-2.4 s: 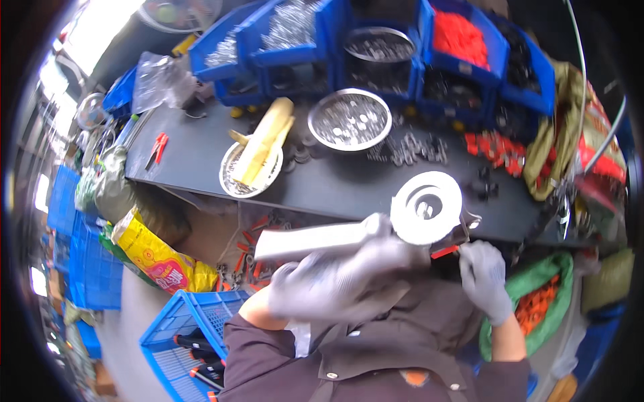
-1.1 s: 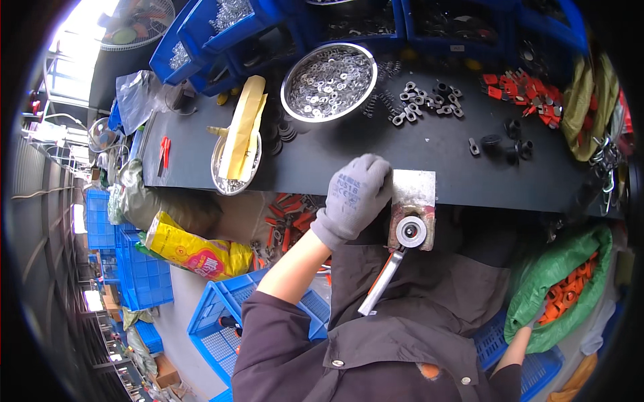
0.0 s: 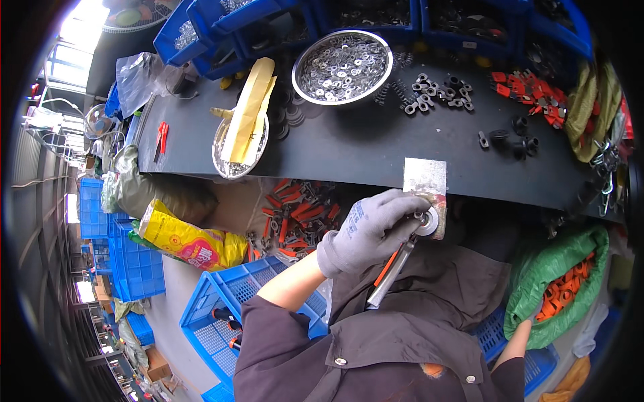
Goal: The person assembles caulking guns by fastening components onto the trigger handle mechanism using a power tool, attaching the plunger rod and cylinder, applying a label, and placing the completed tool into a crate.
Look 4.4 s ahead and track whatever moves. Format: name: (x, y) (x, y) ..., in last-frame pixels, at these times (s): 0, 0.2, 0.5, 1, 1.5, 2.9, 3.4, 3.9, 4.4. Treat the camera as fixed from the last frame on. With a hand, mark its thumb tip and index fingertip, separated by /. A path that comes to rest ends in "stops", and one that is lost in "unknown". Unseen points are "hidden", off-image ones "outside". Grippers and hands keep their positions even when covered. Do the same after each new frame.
black rubber washer: hidden hidden hidden (296, 106) (424, 219) hidden hidden hidden hidden
orange threaded ring: hidden hidden hidden hidden (499, 256) (433, 221) (437, 224) (424, 222) (434, 216)
black four-hole threaded disc: (500, 140) (500, 140) (500, 140) (500, 140) (500, 140) (425, 217) (428, 219) (421, 218) (421, 218)
left hand: (411, 225)/(426, 204) (414, 230)/(427, 212) (344, 132)/(333, 120) (320, 117)/(311, 113) (420, 228)/(413, 192) (439, 243)/(440, 194) (441, 244)/(438, 194) (431, 244)/(429, 196) (442, 242)/(437, 193)
right hand: (530, 297)/(531, 291) (529, 292)/(530, 286) (535, 284)/(535, 281) (543, 299)/(542, 299) (516, 245)/(511, 226) (438, 241)/(433, 224) (447, 246)/(436, 229) (452, 239)/(455, 212) (570, 198)/(583, 183)

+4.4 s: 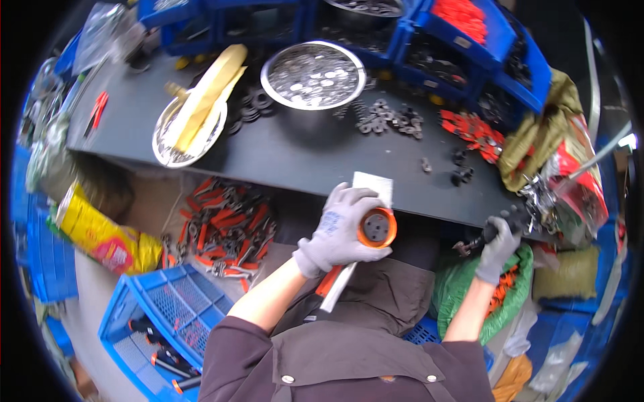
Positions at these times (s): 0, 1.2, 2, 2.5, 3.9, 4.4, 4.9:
black pneumatic driver: (500, 227) (471, 214) (467, 222) (467, 227) (514, 266) (514, 212) (514, 212)
right hand: (499, 217)/(511, 205) (438, 227)/(447, 160) (417, 229)/(428, 177) (418, 225)/(431, 182) (495, 251)/(514, 211) (492, 244)/(500, 239) (323, 237)/(326, 229)

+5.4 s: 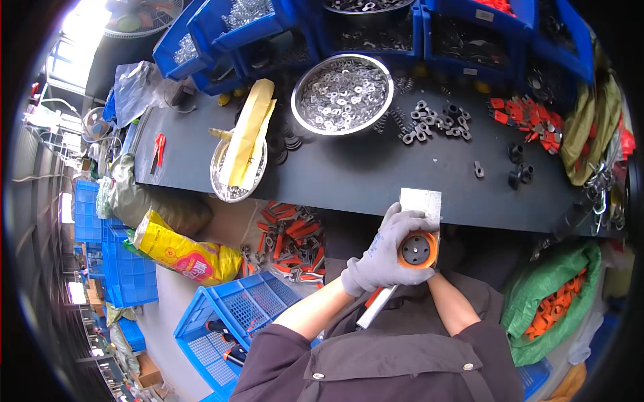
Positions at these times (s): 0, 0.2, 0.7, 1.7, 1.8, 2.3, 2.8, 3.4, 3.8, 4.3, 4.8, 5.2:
red plunger cap: hidden hidden hidden hidden hidden hidden (579, 161) (490, 216) (430, 255) (424, 256) (427, 255) (437, 253)
small metal washer: hidden hidden hidden (407, 256) (421, 260) hidden hidden hidden hidden hidden hidden hidden
small metal nut: hidden hidden hidden hidden hidden hidden hidden hidden hidden (419, 252) (429, 255) (445, 250)
left hand: (425, 276)/(434, 228) (427, 275)/(437, 228) (384, 165)/(383, 144) (400, 258)/(401, 253) (405, 282)/(408, 270) (418, 259)/(417, 251) (280, 182)/(278, 171) (217, 170)/(215, 166) (267, 184)/(266, 178) (401, 269)/(427, 260) (363, 247)/(376, 237) (393, 229)/(396, 225)
right hand: (392, 241)/(396, 233) (393, 235)/(398, 227) (414, 251)/(419, 239) (577, 130)/(585, 126) (573, 124)/(588, 117) (564, 141)/(565, 131) (566, 161)/(564, 147) (485, 229)/(494, 198) (426, 279)/(431, 237) (421, 280)/(423, 237) (456, 279)/(453, 226) (416, 283)/(432, 233)

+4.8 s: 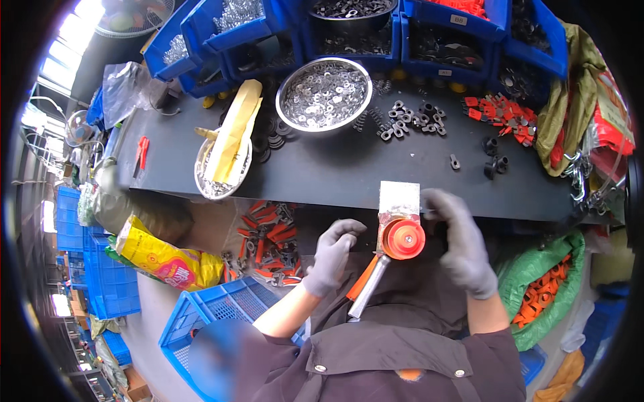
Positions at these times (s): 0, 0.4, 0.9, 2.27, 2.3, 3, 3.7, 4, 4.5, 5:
steel plunger rod: hidden hidden (467, 234) (347, 191) stops
red plunger cap: (406, 239) (416, 244) (543, 224) (347, 110) stops
small metal nut: (408, 239) (424, 243) (561, 219) hidden hidden hidden hidden hidden hidden hidden
left hand: (343, 243)/(355, 234) (371, 229)/(374, 226) (373, 220)/(373, 216) (337, 222)/(335, 212) (336, 222)/(334, 212) (326, 278)/(326, 279) (376, 349)/(380, 340) (365, 349)/(366, 337) (332, 334)/(337, 329) (303, 283)/(306, 283)
right hand: (436, 258)/(429, 211) (397, 271)/(409, 222) (401, 262)/(414, 209) (397, 395)/(394, 400) (396, 394)/(396, 396) (419, 386)/(417, 390) (437, 387)/(439, 396) (439, 387)/(443, 396) (437, 377)/(441, 380) (471, 368)/(463, 368)

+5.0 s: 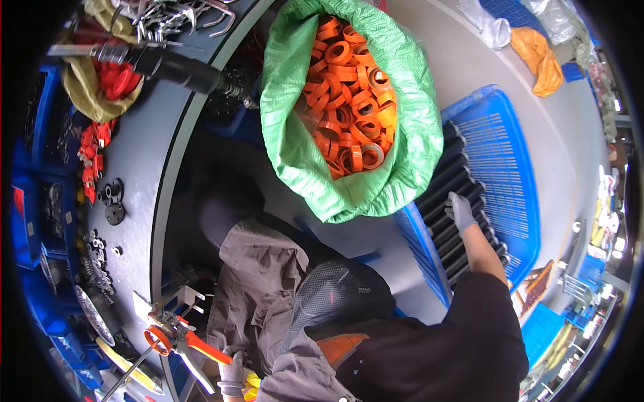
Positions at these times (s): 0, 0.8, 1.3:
left hand: (242, 355)/(243, 352) (182, 353)/(158, 346) (188, 307)/(156, 302)
right hand: (447, 190)/(443, 197) (502, 159)/(486, 146) unknown

